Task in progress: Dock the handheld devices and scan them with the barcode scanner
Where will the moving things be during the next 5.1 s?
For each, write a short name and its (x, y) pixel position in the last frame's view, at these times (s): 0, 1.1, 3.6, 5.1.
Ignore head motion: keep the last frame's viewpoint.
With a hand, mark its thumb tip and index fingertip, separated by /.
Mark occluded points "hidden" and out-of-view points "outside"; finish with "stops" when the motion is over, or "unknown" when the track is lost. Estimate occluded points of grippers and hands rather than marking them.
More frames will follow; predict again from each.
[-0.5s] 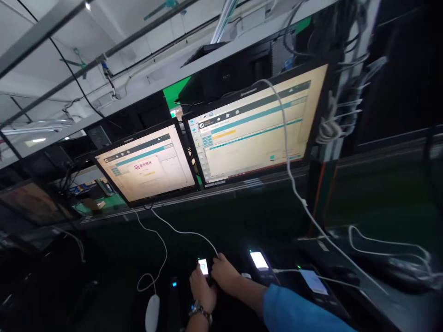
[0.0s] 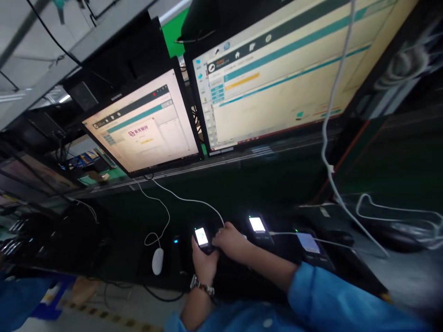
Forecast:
black handheld device: (202, 240) (209, 248) (209, 248) hidden
black handheld device: (245, 242) (245, 242) (240, 236) (207, 250)
left hand: (217, 249)/(200, 231) (190, 235)/(186, 241) (242, 240)/(237, 239) (193, 237)/(214, 240)
right hand: (220, 245)/(219, 249) (236, 213)/(229, 213) (238, 219)/(230, 220) (219, 259)/(223, 261)

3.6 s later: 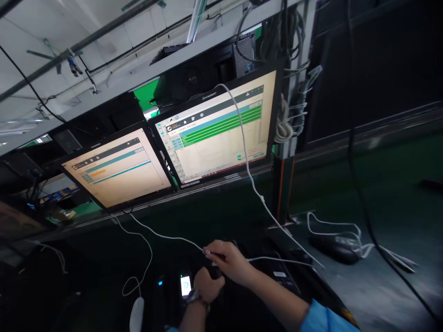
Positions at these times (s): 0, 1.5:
black handheld device: (215, 271) (178, 289)
left hand: (219, 275)/(215, 274) (169, 278)/(190, 279)
right hand: (206, 253)/(200, 254) (193, 301)/(197, 304)

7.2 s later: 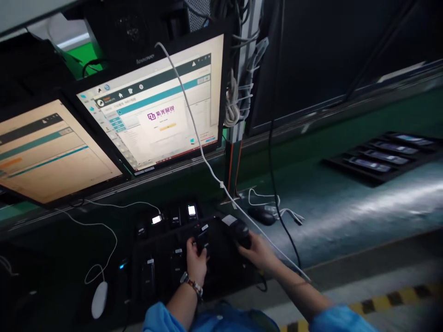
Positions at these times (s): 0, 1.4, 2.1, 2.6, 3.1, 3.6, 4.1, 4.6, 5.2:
black handheld device with white label: (201, 237) hidden (179, 258) (173, 236) (171, 220) (170, 219) (174, 238) (173, 236) (169, 235)
black barcode scanner: hidden (237, 227) (230, 230) (223, 232) (197, 241) (200, 237) (202, 240) (203, 246) (199, 249)

